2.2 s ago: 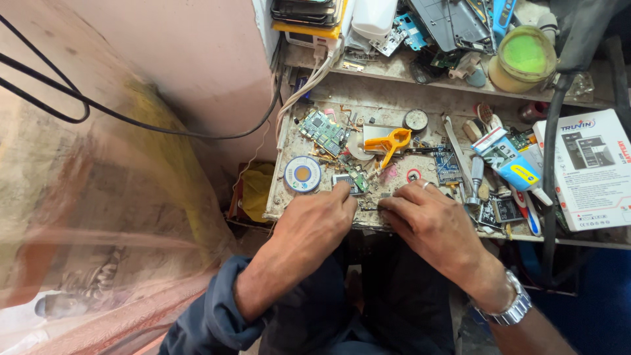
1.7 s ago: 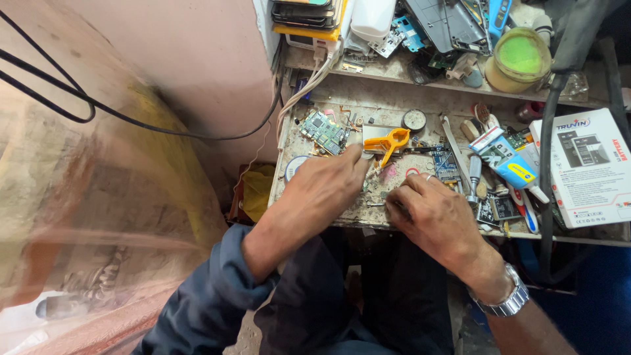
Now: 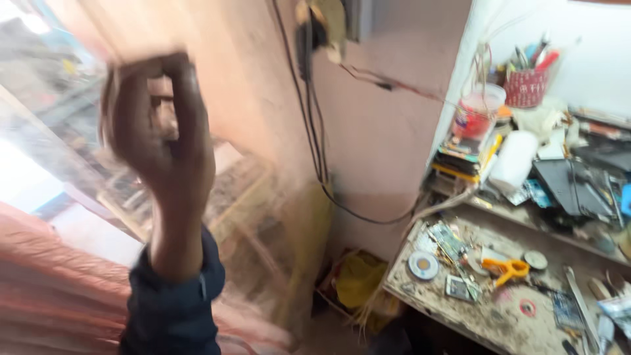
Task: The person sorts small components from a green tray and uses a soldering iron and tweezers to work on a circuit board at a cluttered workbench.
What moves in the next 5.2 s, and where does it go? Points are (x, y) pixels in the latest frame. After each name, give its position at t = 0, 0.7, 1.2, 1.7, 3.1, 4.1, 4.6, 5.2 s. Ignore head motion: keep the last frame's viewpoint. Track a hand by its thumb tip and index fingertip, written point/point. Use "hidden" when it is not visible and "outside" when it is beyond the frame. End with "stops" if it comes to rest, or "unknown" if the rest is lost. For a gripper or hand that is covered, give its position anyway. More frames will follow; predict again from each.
blue-handled soldering iron: hidden hidden hidden hidden (457, 333) (456, 331) (441, 323) (441, 323)
left hand: (185, 81)/(187, 79) (314, 52)/(322, 38) (351, 186)/(370, 174) (330, 222)/(355, 207) (442, 337)/(471, 321) (448, 348)/(464, 328) outside outside

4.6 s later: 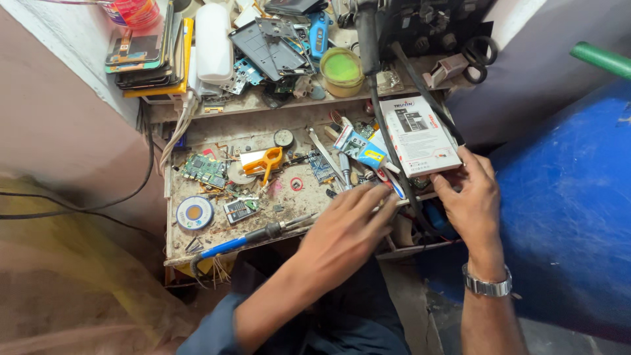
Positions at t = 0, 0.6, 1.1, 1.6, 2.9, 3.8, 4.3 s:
blue-handled soldering iron: (246, 239) (246, 239) (246, 239) (246, 239) (246, 239) (230, 243) (234, 243)
white battery box: (419, 135) (421, 122) (422, 116) (421, 121) (409, 135) stops
grey rectangular block: hidden hidden (424, 164) (480, 163) (455, 121) (244, 225) (245, 225)
crumpled dirty white rag: hidden hidden hidden hidden (376, 109) (367, 118) (367, 118)
left hand: (384, 232)/(392, 195) (413, 152)/(419, 127) (417, 145)/(421, 115) (416, 152)/(428, 125) (380, 119)/(366, 85) (203, 271)/(200, 249) (296, 289)/(285, 278)
right hand: (438, 177)/(457, 148) (449, 176)/(457, 150) (412, 177)/(438, 147) (478, 178)/(506, 160) (491, 146)/(475, 137) (239, 255)/(264, 220) (308, 268)/(305, 248)

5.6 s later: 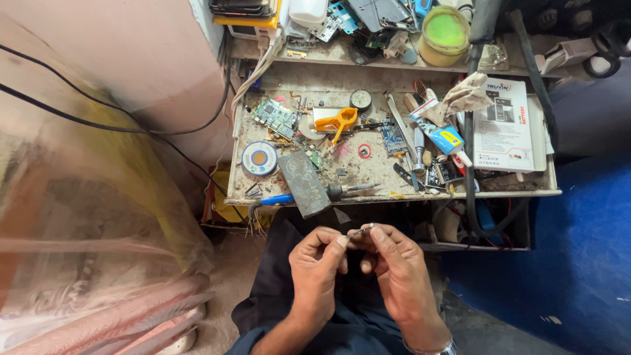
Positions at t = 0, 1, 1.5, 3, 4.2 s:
metal tweezers: (401, 128) (401, 128) (401, 128) (470, 114) (444, 197)
small thin wire piece: (359, 231) (366, 234) (360, 210) (361, 194) (363, 194)
left hand: (343, 240)/(343, 245) (362, 251)/(355, 242) (360, 222)/(354, 216) (361, 208)/(356, 205) (365, 207)/(357, 205)
right hand: (378, 232)/(366, 230) (379, 228)/(376, 233) (397, 213)/(392, 211) (455, 160)/(447, 138) (418, 184)/(413, 176)

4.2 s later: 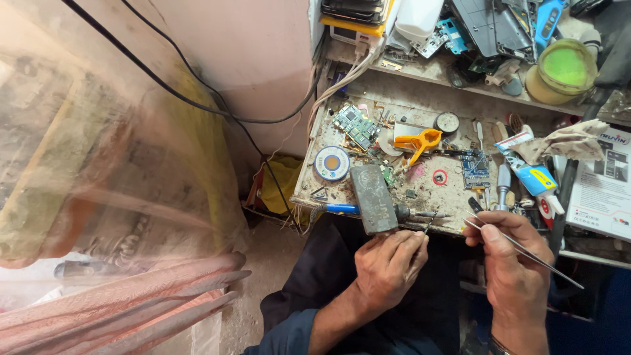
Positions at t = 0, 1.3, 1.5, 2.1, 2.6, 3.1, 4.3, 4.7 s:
metal tweezers: (524, 252) (531, 253) (532, 253) (530, 251) (524, 244) (501, 241) (491, 242) (490, 239)
small thin wire piece: (429, 226) (310, 211) (313, 211) (375, 225) (429, 236) (430, 228) stops
left hand: (427, 240)/(420, 236) (302, 219)/(295, 212) (307, 216)/(301, 209) (325, 226)/(320, 222) (427, 248)/(421, 245) (426, 242)/(420, 239) stops
right hand: (491, 229)/(485, 218) (501, 231)/(504, 230) (503, 231)/(505, 232) (500, 230)/(505, 229) (496, 237)/(494, 221) (471, 238)/(472, 226) (461, 235)/(465, 226) (461, 232)/(465, 223)

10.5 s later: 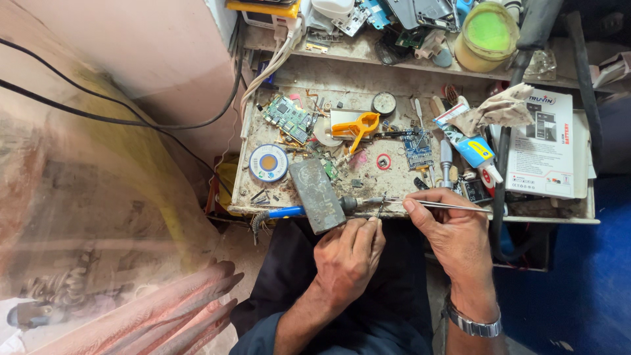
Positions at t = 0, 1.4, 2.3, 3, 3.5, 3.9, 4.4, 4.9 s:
metal tweezers: (441, 205) (445, 206) (439, 209) (439, 204) (453, 205) (438, 220) (440, 217) (401, 220)
small thin wire piece: (382, 206) (382, 205) (381, 205) (381, 205) (379, 204) (378, 205) (373, 202) (350, 204)
left hand: (381, 223)/(375, 223) (382, 222)/(376, 221) (381, 221)/(376, 221) (381, 221)/(376, 220) (379, 221)/(374, 221) (377, 223)/(372, 222) (370, 220)/(366, 214) (347, 225)/(342, 215)
right hand: (407, 204)/(408, 200) (411, 205)/(415, 196) (406, 205)/(410, 196) (405, 202)/(407, 197) (420, 201)/(423, 194) (412, 213)/(416, 202) (411, 211)/(417, 199) (375, 212)/(380, 203)

